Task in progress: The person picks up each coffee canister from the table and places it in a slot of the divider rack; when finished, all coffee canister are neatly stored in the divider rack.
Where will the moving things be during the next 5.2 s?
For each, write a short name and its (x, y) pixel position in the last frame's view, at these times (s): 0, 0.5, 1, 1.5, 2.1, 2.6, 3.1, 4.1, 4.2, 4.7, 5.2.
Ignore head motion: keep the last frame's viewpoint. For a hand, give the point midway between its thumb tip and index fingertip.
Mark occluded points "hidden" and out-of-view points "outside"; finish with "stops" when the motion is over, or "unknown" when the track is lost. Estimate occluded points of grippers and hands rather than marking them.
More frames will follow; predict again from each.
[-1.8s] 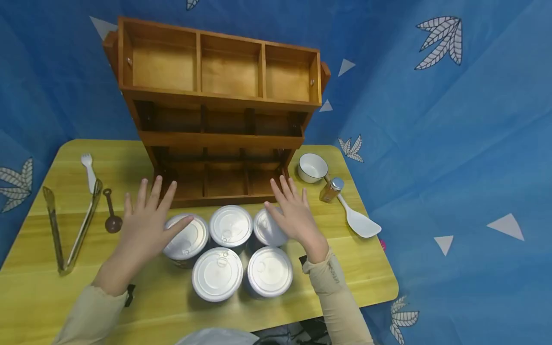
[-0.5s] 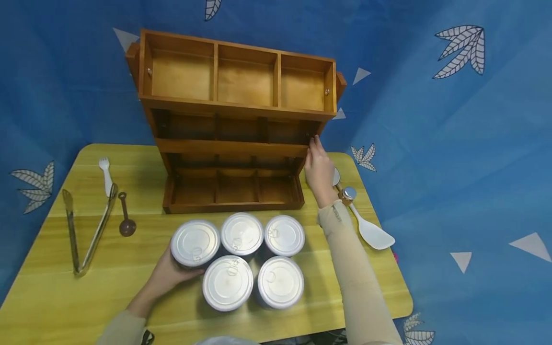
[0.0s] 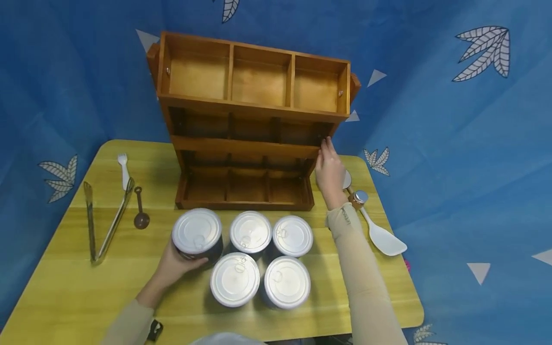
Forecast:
brown coffee canister with white lid: (198, 236) (194, 191) (204, 174) stops
dark coffee canister with white lid: (251, 234) (251, 234) (251, 234) (251, 234) (251, 234) (251, 234) (251, 235) (251, 204) (251, 194) (254, 174) (255, 173)
left hand: (200, 239) (195, 193) (205, 176) (208, 175) (207, 180) (225, 225) (248, 236) (251, 208) (251, 199) (253, 177) (253, 177)

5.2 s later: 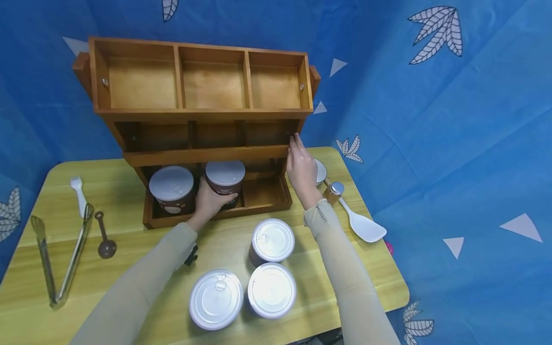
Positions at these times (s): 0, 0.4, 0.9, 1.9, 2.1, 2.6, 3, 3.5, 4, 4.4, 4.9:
red coffee canister with white lid: (273, 241) (273, 241) (273, 241) (273, 241) (272, 236) (267, 191) (269, 181) (268, 172) stops
left hand: (224, 183) (226, 187) (224, 207) (273, 243) (273, 238) (268, 196) (269, 185) (268, 177) (268, 180) (266, 194) (203, 250)

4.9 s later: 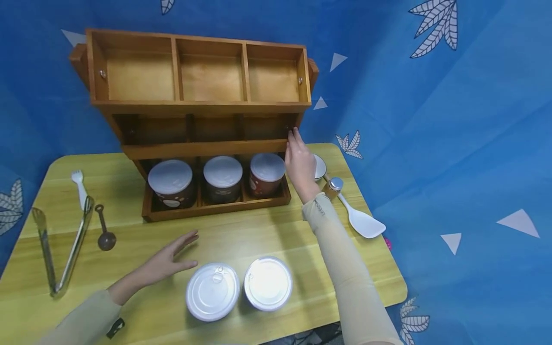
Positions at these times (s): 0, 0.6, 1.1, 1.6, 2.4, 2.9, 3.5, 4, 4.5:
tall blue coffee canister with white lid: (213, 292) (213, 292) (213, 289) (201, 274) (112, 143) (101, 5) (125, 18) (132, 28) (126, 62)
left hand: (201, 244) (200, 283) (214, 289) (202, 273) (121, 148) (111, 16) (126, 27) (136, 41) (189, 189)

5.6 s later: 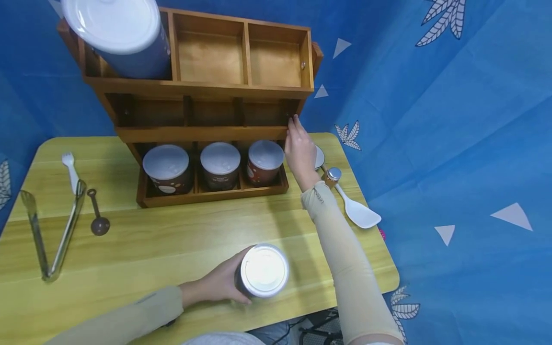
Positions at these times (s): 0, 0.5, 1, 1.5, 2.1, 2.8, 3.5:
tall blue coffee canister with white lid: (263, 271) (262, 265) (242, 227) (225, 180) (195, 69) outside outside
left hand: (258, 272) (261, 265) (242, 228) (227, 185) (199, 77) (208, 7) (212, 8)

